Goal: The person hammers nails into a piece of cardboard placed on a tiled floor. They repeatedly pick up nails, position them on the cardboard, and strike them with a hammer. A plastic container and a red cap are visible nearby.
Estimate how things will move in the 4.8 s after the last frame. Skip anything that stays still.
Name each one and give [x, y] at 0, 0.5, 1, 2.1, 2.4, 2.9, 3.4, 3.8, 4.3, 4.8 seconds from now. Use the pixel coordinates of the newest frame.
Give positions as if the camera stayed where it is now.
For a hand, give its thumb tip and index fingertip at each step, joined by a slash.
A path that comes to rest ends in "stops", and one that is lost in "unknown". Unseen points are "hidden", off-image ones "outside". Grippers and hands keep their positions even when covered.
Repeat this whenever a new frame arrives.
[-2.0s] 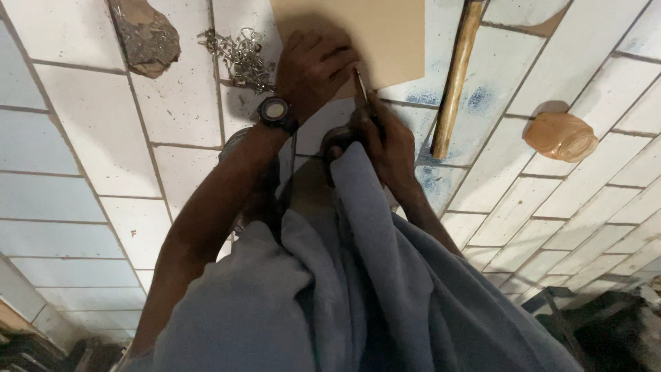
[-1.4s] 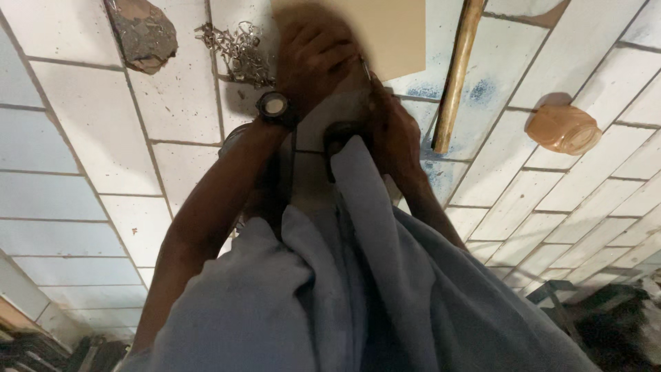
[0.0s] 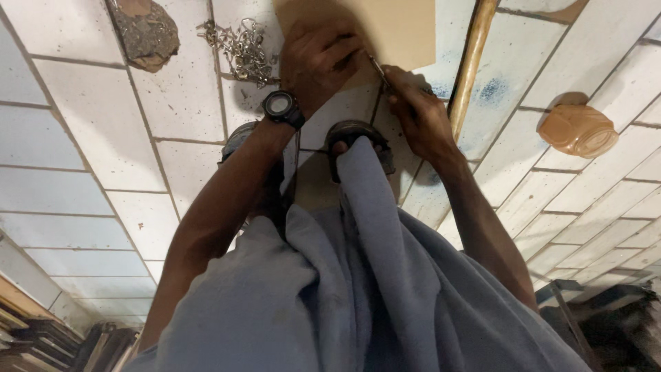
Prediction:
wooden-handled hammer: [471, 62] [471, 62] [471, 62] [475, 107] [442, 120] [431, 88] [405, 85] [436, 88] [418, 76] [512, 36]
dark-handled screwdriver: [388, 85] [387, 84] [385, 80] [383, 140] stops
left hand: [360, 53]/[357, 43] [360, 53]/[358, 45] [361, 50]/[359, 42] [368, 59]/outside [367, 60]/outside [368, 58]/outside [365, 46]/outside [365, 60]/outside [357, 48]/outside [263, 19]/[263, 4]
right hand: [393, 100]/[388, 67] [391, 96]/[387, 65] [390, 95]/[386, 70] [460, 146]/[453, 139] [434, 148]/[438, 143] [438, 138]/[438, 136] [431, 131]/[434, 133] [431, 137]/[439, 126] [438, 123]/[443, 117] [499, 89]/[525, 74]

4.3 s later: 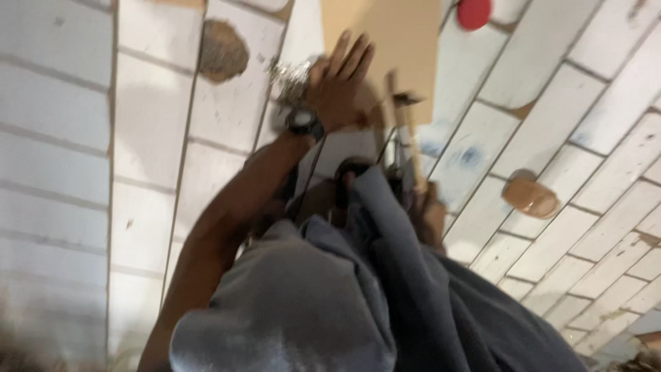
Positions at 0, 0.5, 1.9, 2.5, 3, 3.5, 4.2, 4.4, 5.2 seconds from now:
wooden-handled hammer: [413, 147] [484, 129] [479, 138] stops
small metal ring hanger: hidden hidden hidden hidden [317, 57] [339, 88] [346, 94] [346, 96] [370, 133]
left hand: [370, 117]/[369, 41] [303, 82]/[306, 73] [308, 94]/[311, 87] [281, 80]/[277, 71] [313, 69]/[316, 44] [332, 93]/[333, 74] [336, 102]/[339, 83] [336, 104]/[337, 85] [350, 159]/[344, 126]
right hand: [424, 187]/[427, 184] [472, 166]/[491, 158] [330, 80]/[329, 72] [301, 73]/[297, 60] [351, 88]/[371, 79] [349, 91]/[378, 93] [355, 97]/[377, 99] [354, 99]/[374, 100] [385, 135]/[384, 133]

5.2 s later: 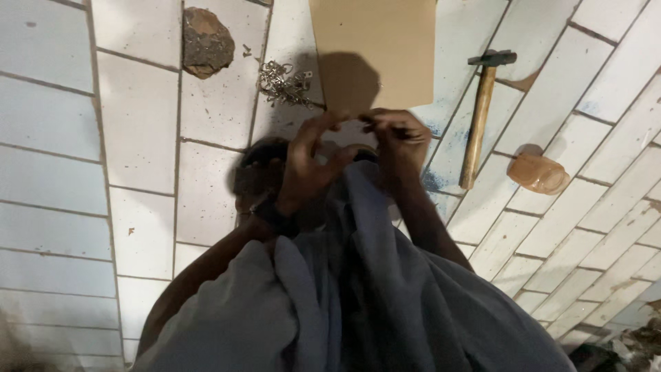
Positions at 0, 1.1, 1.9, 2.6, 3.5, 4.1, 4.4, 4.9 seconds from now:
tan cardboard sheet: [374, 43] [362, 43] [354, 61] [351, 62] [360, 51] [506, 44] [386, 55] [379, 47]
small metal ring hanger: hidden [299, 39] [309, 47] [310, 48] [315, 48] hidden hidden hidden
small metal ring hanger: [366, 120] [420, 119] [374, 97] [370, 89] hidden hidden hidden hidden
left hand: [347, 148]/[338, 114] [340, 95]/[334, 94] [338, 109]/[331, 101] [342, 107]/[329, 104] [354, 122]/[343, 106] [417, 97]/[428, 73] [383, 77]/[382, 68] [371, 67]/[368, 63]
right hand: [381, 120]/[381, 118] [434, 106]/[440, 105] [377, 86]/[377, 89] [369, 73]/[376, 70] [376, 110]/[375, 89] [477, 78]/[474, 73] [396, 93]/[386, 91] [428, 118]/[423, 114]

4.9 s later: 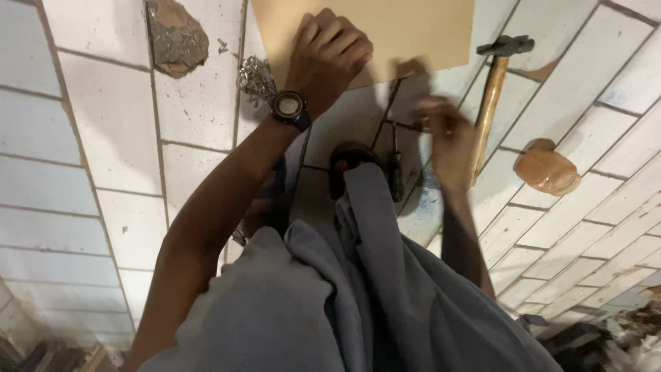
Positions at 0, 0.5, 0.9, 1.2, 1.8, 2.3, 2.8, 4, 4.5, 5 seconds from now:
wooden-handled hammer: [490, 105] [477, 126] [410, 101] [413, 98] [462, 107] stops
dark-handled screwdriver: [395, 165] [395, 165] [395, 165] [395, 165] [390, 160] [393, 137] [399, 95] [375, 104] [389, 97] [378, 99]
left hand: [368, 50]/[364, 45] [368, 66]/[358, 37] [368, 60]/[354, 43] stops
right hand: [431, 108]/[426, 102] [453, 156]/[449, 151] [415, 137]/[421, 135] [420, 132]/[428, 126] [398, 174]/[405, 159] [401, 135]/[405, 112] [408, 101]/[401, 78] [376, 110]/[377, 89] [390, 103]/[388, 78] [380, 102]/[383, 80]

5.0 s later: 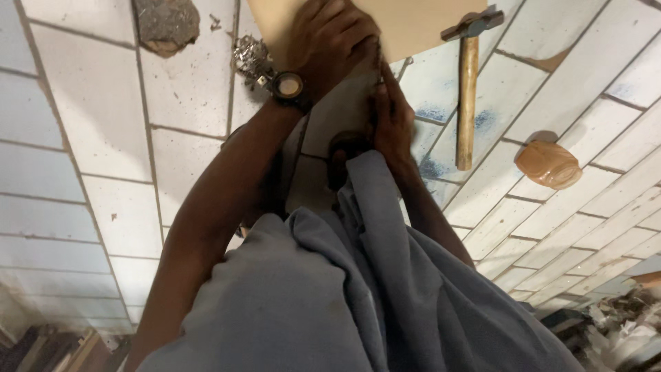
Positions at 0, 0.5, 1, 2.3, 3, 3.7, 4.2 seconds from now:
wooden-handled hammer: [468, 91] [468, 91] [468, 91] [471, 74] [427, 95] [427, 73] [415, 85]
dark-handled screwdriver: [379, 83] [378, 82] [382, 81] [385, 132] stops
right hand: [380, 86]/[385, 62] [384, 89]/[384, 63] [384, 87]/[385, 61] [443, 117]/[493, 103] [435, 131]/[431, 131] [423, 128]/[431, 126] [412, 127]/[419, 130]

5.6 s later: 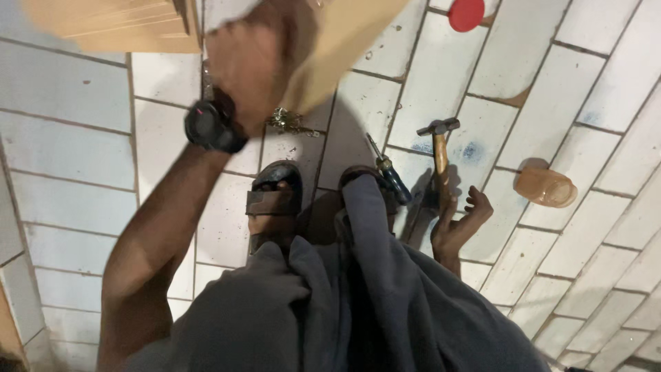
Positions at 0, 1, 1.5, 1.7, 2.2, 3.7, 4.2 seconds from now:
tan cardboard sheet: [336, 41] [311, 34] stops
small metal ring hanger: hidden hidden [320, 131] [335, 142] [334, 149] hidden hidden
left hand: [286, 44]/[287, 26] [285, 118]/[290, 105] [318, 130]/[324, 128] [332, 140]/[337, 142] [330, 154]/[336, 146] [268, 171]/[271, 169] [268, 170]/[271, 166]
right hand: [454, 198]/[471, 188] [421, 163]/[419, 158] [361, 151]/[358, 130] [339, 148]/[337, 131] [335, 160]/[336, 155] unknown

